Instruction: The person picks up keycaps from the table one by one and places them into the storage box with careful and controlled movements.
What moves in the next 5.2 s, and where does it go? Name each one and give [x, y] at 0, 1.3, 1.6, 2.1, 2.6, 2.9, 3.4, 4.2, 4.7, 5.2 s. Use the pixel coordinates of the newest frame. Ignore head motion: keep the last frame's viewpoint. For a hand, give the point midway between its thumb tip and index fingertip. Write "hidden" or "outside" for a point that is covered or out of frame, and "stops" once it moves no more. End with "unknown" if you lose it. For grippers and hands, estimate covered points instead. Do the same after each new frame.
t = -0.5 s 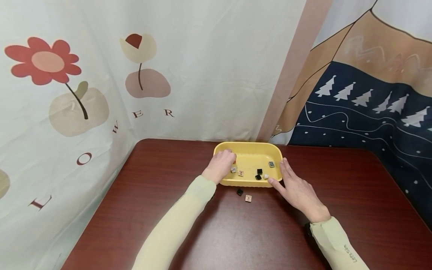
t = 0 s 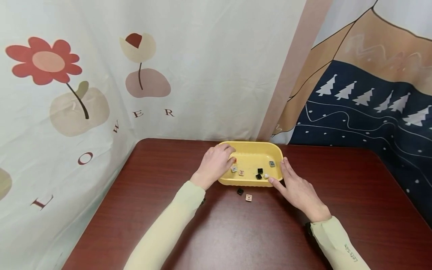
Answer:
right hand: [271, 171] [271, 171] [271, 171] [270, 172] [263, 180] [255, 186] [242, 199] [240, 200] [244, 205] [246, 199]

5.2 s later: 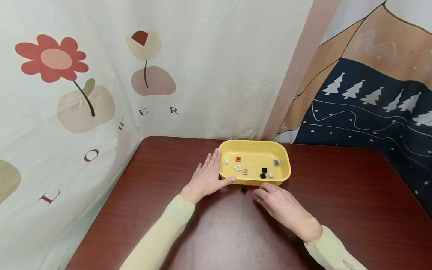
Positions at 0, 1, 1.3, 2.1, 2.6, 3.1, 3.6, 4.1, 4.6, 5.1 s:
right hand: [250, 199] [257, 177] [256, 170] [251, 165] [251, 165] [251, 162] [252, 166] [238, 192] [232, 201] [235, 198]

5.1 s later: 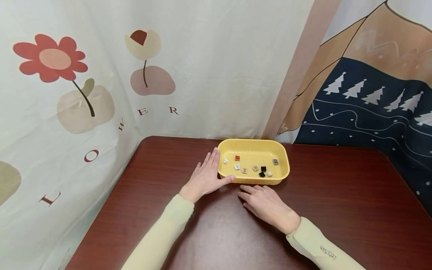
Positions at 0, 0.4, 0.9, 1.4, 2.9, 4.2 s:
right hand: [235, 199] [242, 200] [248, 205] [249, 201] [243, 168] [244, 168]

